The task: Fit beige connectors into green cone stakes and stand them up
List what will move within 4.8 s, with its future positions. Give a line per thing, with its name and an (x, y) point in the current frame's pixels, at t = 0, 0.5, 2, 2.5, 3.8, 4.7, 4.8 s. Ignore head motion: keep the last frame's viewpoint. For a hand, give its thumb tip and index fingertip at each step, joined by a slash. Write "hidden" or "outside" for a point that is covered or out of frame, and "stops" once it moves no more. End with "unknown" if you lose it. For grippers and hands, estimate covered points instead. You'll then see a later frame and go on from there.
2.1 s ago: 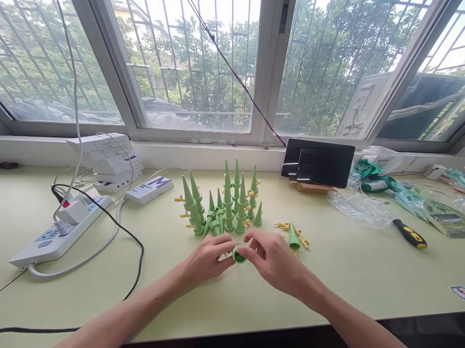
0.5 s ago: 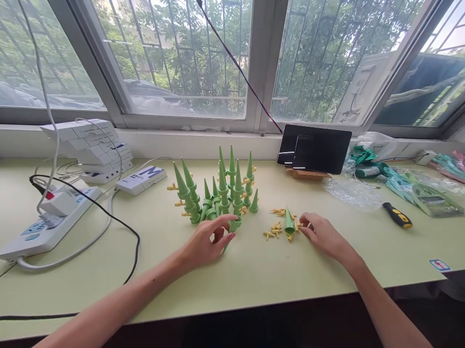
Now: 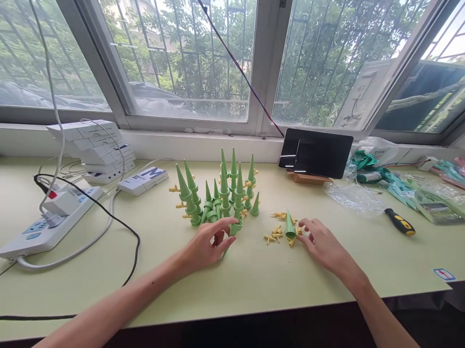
beige connector body: hidden (296, 231) (303, 237) (300, 238) (241, 225) stops
left hand: (232, 237)/(238, 223) (231, 238)/(239, 225) (232, 237)/(238, 223) (232, 237)/(238, 224) (232, 228)/(228, 229) (234, 227)/(233, 228) (234, 227)/(232, 229)
right hand: (300, 233)/(297, 229) (298, 234)/(297, 238) (302, 237)/(301, 240) (298, 238)/(303, 243) (242, 225)/(243, 227) (244, 221)/(247, 228) (244, 221)/(247, 228)

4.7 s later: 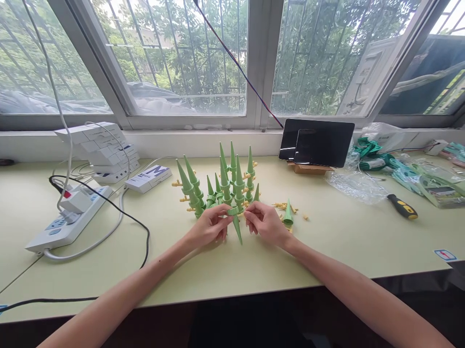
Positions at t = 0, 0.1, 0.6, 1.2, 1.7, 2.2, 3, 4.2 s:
right hand: (244, 212)/(248, 219) (244, 212)/(247, 219) (243, 215)/(247, 222) (243, 217)/(250, 229) (243, 220)/(247, 229) (245, 219)/(250, 228) stops

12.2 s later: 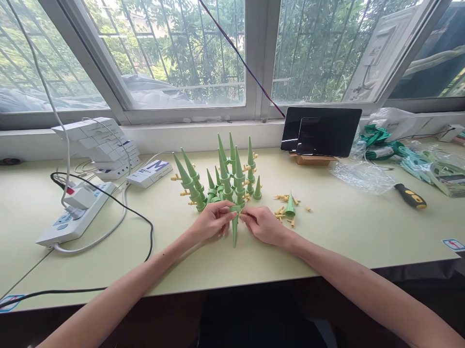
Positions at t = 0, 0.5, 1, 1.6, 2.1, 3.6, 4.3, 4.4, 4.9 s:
small beige connector plug: hidden hidden hidden hidden (277, 195) (263, 195) (248, 209) stops
left hand: (237, 214)/(236, 212) (236, 214)/(237, 211) (237, 215)/(236, 213) (229, 207)/(226, 216) (230, 208)/(226, 218) (229, 207)/(223, 218) (228, 208)/(233, 207) (229, 210)/(234, 209) (235, 214)/(234, 213)
right hand: (242, 216)/(250, 225) (243, 216)/(248, 226) (246, 211)/(251, 222) (276, 185)/(274, 192) (278, 194)/(275, 198) (266, 195)/(261, 197) (252, 209)/(246, 212) stops

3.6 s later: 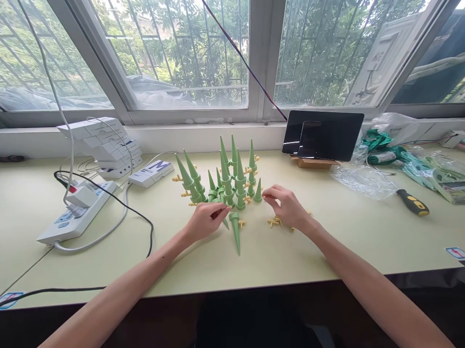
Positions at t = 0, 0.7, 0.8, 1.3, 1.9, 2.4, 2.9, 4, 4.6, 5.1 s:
small beige connector plug: (264, 197) (249, 211) (249, 211) (249, 213) (250, 214) (249, 215) (247, 217) stops
left hand: (230, 209)/(224, 220) (229, 210)/(234, 209) (230, 212)/(234, 211) (235, 216)/(234, 215) (234, 215)/(232, 216) (234, 212)/(231, 214) (234, 213)/(232, 214) (236, 216)/(237, 215) (239, 219)/(239, 219) (239, 219)/(239, 218)
right hand: (267, 198)/(262, 200) (253, 212)/(246, 215) (253, 212)/(246, 215) (252, 213)/(246, 216) (254, 213)/(247, 217) (252, 215)/(247, 219) (250, 219)/(246, 219) stops

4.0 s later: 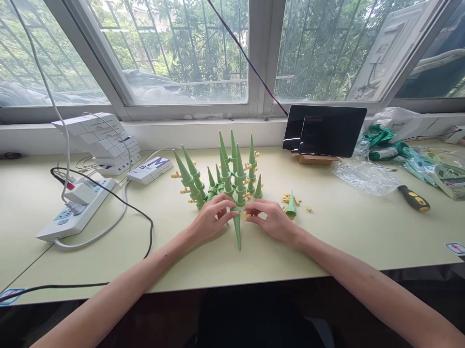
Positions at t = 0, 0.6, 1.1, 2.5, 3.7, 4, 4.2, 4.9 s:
right hand: (247, 218)/(243, 214) (247, 218)/(244, 214) (247, 217)/(243, 213) (248, 215)/(247, 220) (249, 218)/(247, 222) stops

